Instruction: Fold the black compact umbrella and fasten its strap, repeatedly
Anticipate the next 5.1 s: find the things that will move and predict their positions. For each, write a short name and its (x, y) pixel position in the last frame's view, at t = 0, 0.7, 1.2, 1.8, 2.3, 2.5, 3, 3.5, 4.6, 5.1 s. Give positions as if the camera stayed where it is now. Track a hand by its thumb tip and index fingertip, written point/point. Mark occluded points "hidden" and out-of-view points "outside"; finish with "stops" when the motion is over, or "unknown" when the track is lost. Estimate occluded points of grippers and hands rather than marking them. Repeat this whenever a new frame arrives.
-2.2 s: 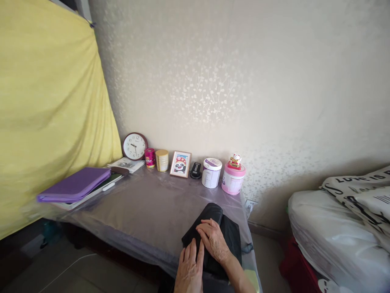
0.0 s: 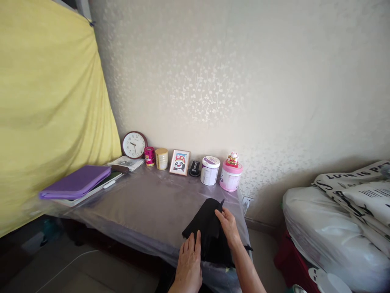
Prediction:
left hand: (194, 267)/(199, 233) (194, 264)/(193, 238) (205, 252)/(209, 235) (203, 256)/(204, 232) (200, 256)/(203, 233) (199, 256)/(201, 231) (197, 248)/(198, 228) (198, 250)/(200, 230) (199, 253)/(199, 239) (197, 255)/(196, 238)
right hand: (216, 209)/(214, 207) (202, 209)/(203, 206) (197, 218)/(192, 216) (202, 211)/(198, 211) (216, 200)/(214, 199) (232, 213)/(230, 211) (234, 222)/(231, 227) (234, 220)/(231, 225) (208, 201)/(211, 196) (202, 204)/(207, 197)

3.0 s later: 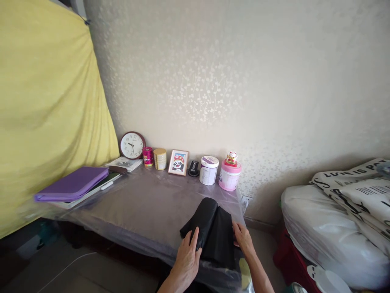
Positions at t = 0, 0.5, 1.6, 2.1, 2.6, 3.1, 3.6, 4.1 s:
left hand: (197, 248)/(197, 228) (198, 250)/(199, 230) (198, 253)/(199, 239) (197, 255)/(195, 238) (202, 247)/(207, 245) (198, 252)/(201, 232) (190, 267)/(197, 232) (186, 263)/(195, 228)
right hand: (233, 221)/(230, 227) (234, 220)/(230, 224) (207, 200)/(211, 196) (201, 204)/(206, 197) (198, 210)/(195, 206) (202, 220)/(196, 217) (210, 203)/(207, 198) (217, 216)/(213, 210)

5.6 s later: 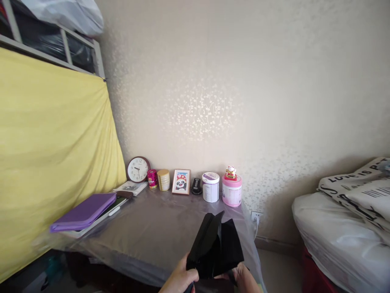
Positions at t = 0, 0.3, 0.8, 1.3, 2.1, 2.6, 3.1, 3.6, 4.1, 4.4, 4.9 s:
black compact umbrella: (214, 245) (214, 247) (221, 252) (220, 252) (216, 254) (214, 252) (214, 250) (217, 255) (217, 252) stops
left hand: (197, 276)/(199, 256) (201, 280)/(200, 253) (204, 291)/(196, 255) (202, 290)/(198, 247) (204, 292)/(201, 258) (205, 284)/(208, 254) (207, 288)/(211, 259) (202, 285)/(208, 254) (199, 291)/(205, 253) stops

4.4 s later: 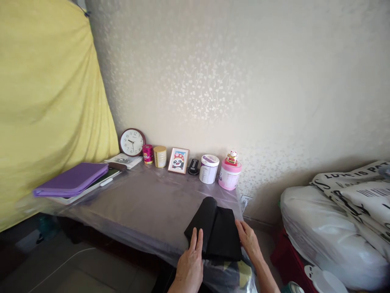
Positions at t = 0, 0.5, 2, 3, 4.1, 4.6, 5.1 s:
right hand: (236, 221)/(233, 225) (226, 215)/(226, 223) (195, 213)/(192, 218) (206, 198)/(204, 196) (227, 221)/(226, 224) (206, 206)/(206, 205) (199, 209)/(200, 205)

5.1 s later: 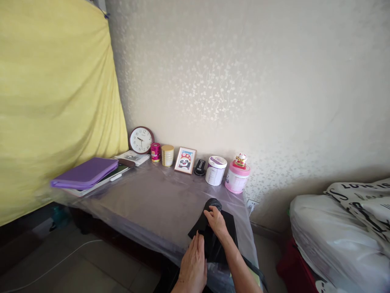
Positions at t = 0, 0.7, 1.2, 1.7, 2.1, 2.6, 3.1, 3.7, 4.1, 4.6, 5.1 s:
left hand: (200, 262)/(202, 236) (201, 258)/(205, 236) (196, 270)/(207, 235) (196, 269)/(207, 233) (196, 271)/(207, 232) (198, 270)/(207, 232) (197, 268)/(207, 233) (198, 268)/(205, 233) (199, 264)/(202, 240) (199, 264)/(203, 241) (194, 266)/(206, 236)
right hand: (206, 211)/(207, 208) (204, 214)/(201, 214) (203, 220)/(198, 219) (204, 209)/(201, 212) (216, 201)/(214, 199) unknown

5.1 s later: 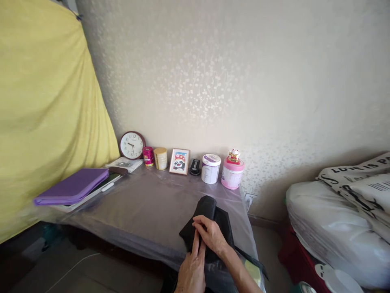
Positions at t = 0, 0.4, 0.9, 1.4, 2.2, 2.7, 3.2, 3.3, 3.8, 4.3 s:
left hand: (194, 269)/(205, 237) (195, 269)/(201, 234) (194, 269)/(199, 233) (196, 264)/(198, 233) (196, 266)/(198, 233) (196, 265)/(198, 237) (195, 263)/(192, 237) (195, 263)/(193, 236) (194, 265)/(201, 232) (192, 267)/(199, 231)
right hand: (198, 224)/(193, 222) (200, 223)/(195, 222) (201, 201)/(197, 202) (236, 211)/(231, 214) (219, 214)/(219, 213) (202, 207)/(203, 203) (197, 211)/(195, 209) (196, 212)/(193, 212) (195, 218)/(190, 219) (196, 219)/(190, 219)

